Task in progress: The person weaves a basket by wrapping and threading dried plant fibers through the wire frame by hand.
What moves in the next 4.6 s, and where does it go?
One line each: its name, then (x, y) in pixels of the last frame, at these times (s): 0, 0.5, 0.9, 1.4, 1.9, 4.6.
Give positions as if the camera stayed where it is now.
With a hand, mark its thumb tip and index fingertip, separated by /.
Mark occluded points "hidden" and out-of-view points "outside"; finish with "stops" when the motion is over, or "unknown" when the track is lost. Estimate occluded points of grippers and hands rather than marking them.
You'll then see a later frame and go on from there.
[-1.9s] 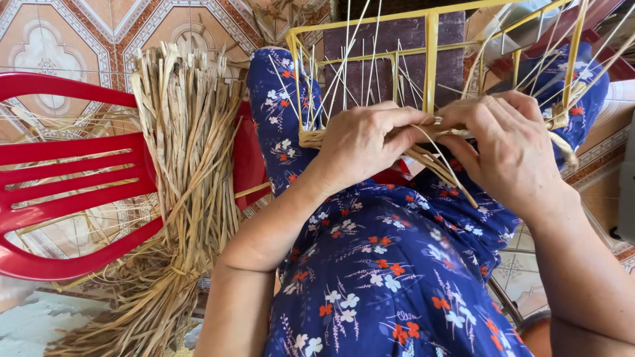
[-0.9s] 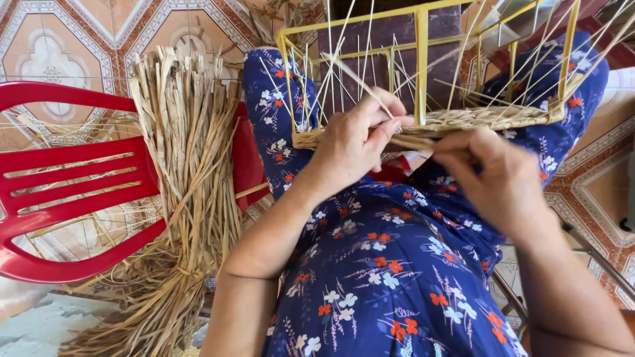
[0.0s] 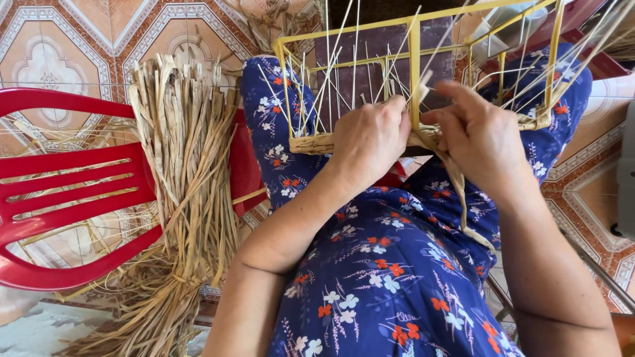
wide dried fiber strand: (458, 188) (459, 191) (463, 188) (458, 193) (458, 188) (432, 192)
left hand: (407, 112)/(399, 120) (404, 121)/(406, 124) (401, 114)/(397, 93) (394, 137)/(404, 114) (346, 139)/(344, 126) (401, 157)/(412, 149)
right hand: (441, 114)/(438, 85) (426, 119)/(449, 53) (428, 114)/(430, 104) (437, 132)/(443, 131) (447, 133)/(449, 129) unknown

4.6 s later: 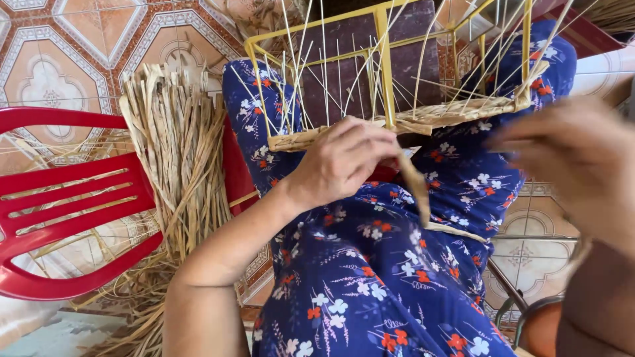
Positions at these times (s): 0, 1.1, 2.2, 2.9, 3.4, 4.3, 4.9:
wide dried fiber strand: (417, 188) (449, 183) (443, 182) (433, 163) (480, 85) (469, 47) (454, 121)
dried fiber strand: (451, 230) (558, 119) (560, 120) (517, 127) (470, 142) (435, 170) (464, 186)
left hand: (383, 154)/(393, 146) (385, 113)/(382, 102) (388, 142)/(381, 104) (385, 130)/(400, 103) (413, 116)/(404, 109) (405, 111)/(403, 106) (425, 115)/(434, 107)

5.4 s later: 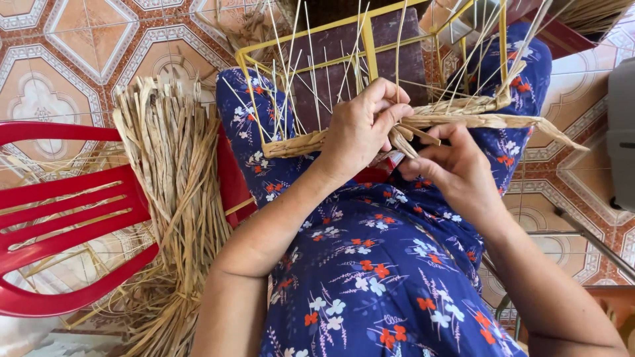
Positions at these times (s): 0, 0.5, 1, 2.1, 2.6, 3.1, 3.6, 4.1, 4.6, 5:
wide dried fiber strand: (501, 121) (436, 122) (548, 145) (537, 200) (463, 194) (513, 48) (530, 84) (539, 113) (489, 126) (455, 137)
dried fiber strand: (405, 147) (587, 108) (523, 105) (530, 104) (496, 124) (431, 146) (447, 177) (426, 149) (429, 156) (525, 61)
left hand: (408, 104)/(405, 99) (424, 126)/(423, 116) (417, 119)/(409, 108) (414, 109)/(406, 104) (416, 112)/(407, 106) (414, 104)/(407, 99) (420, 111)/(417, 109) (420, 124)/(416, 97) (426, 104)/(425, 101) (438, 114)/(430, 109)
right hand: (419, 157)/(429, 139) (443, 114)/(441, 105) (439, 136)/(439, 119) (437, 133)/(446, 123) (438, 130)/(424, 111) (473, 109)/(469, 110) (447, 117)/(441, 97) (441, 109)/(447, 109) (441, 170)/(435, 162) (489, 112)/(491, 103)

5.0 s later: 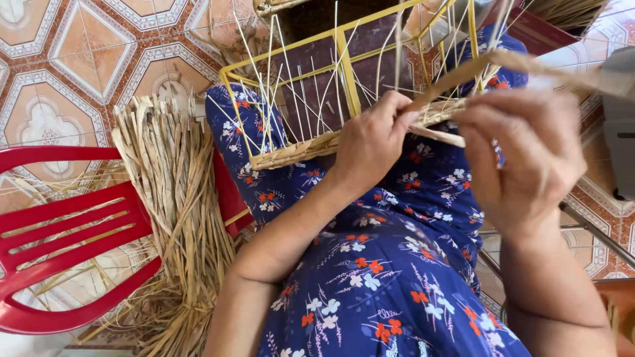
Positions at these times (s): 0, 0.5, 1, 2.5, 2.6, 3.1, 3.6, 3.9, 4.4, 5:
yellow wire basket frame with woven edge: (350, 84) (346, 83) (344, 79) (343, 83) (342, 82) (346, 81) (344, 78) (340, 77) (345, 72) (338, 91)
wide dried fiber strand: (437, 136) (423, 135) (426, 137) (441, 51) (425, 46) (482, 69) (542, 98) (538, 99) (545, 125) (522, 108)
dried fiber strand: (486, 61) (403, 49) (529, 97) (433, 125) (433, 123) (443, 126) (459, 130) (457, 129) (454, 139) (441, 155)
left hand: (418, 115)/(410, 110) (398, 97)/(396, 98) (424, 108)/(422, 101) (421, 105)/(414, 99) (416, 102)/(411, 98) (436, 100)/(434, 98) (439, 105)/(437, 102) (432, 93)/(430, 94) (435, 93)/(430, 96) (211, 105)/(206, 89)
right hand: (459, 111)/(459, 103) (432, 111)/(422, 103) (433, 100)/(448, 98) (447, 114)/(438, 105) (443, 113)/(435, 112) (445, 99)/(457, 97) (474, 94)/(484, 102) (478, 95)/(487, 96) (481, 111)/(487, 113) (494, 110)/(494, 116)

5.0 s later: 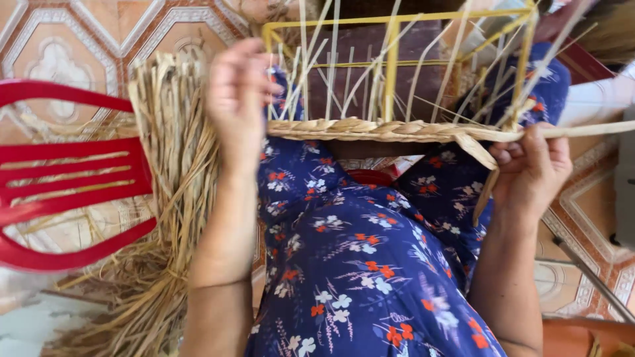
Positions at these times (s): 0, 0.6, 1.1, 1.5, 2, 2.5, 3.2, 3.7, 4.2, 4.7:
yellow wire basket frame with woven edge: (391, 75) (380, 78) (380, 78) (380, 78) (380, 78) (369, 79) (364, 80) stops
wide dried fiber strand: (566, 132) (530, 133) (530, 133) (530, 133) (530, 133) (530, 133) (530, 133) (526, 136) (527, 135) (568, 144)
dried fiber strand: (484, 159) (484, 159) (484, 159) (484, 159) (484, 159) (475, 170) (470, 193) (467, 152) (467, 157) (476, 179)
long dried fiber strand: hidden hidden hidden hidden (520, 187) (503, 214) (481, 249) (473, 172) (474, 175) (474, 148)
left hand: (256, 65)/(254, 48) (180, 132)/(173, 133) (151, 120)/(152, 121) (30, 61)/(46, 60) (409, 187)/(410, 174) (452, 135)/(454, 122) (437, 156)/(440, 152) (448, 130)/(442, 123) (449, 127)/(442, 118) (454, 133)/(449, 124)
right hand: (538, 128)/(536, 134) (536, 170)/(520, 176) unknown

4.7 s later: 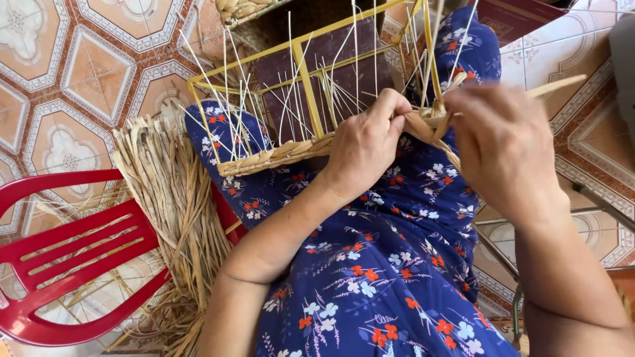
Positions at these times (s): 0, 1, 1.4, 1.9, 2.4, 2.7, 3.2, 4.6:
wide dried fiber strand: (546, 89) (446, 124) (445, 120) (489, 103) (459, 104) (463, 100) (409, 59) (461, 96)
long dried fiber strand: (427, 127) (448, 107) (439, 104) (450, 127) (454, 41) (459, 39) (389, 32) (450, 44)
left hand: (408, 116)/(400, 109) (417, 112)/(415, 109) (417, 118)/(413, 96) (422, 100)/(418, 94) (444, 116)/(431, 111) (443, 108)/(427, 111) (433, 100)/(419, 107) (423, 126)/(423, 96)
right hand: (468, 110)/(457, 91) (462, 107)/(465, 87) (456, 110)/(463, 101) (461, 137)/(467, 121) (466, 79)/(462, 67) (488, 84)/(488, 88) (433, 77)/(442, 62) (493, 78)/(485, 79)

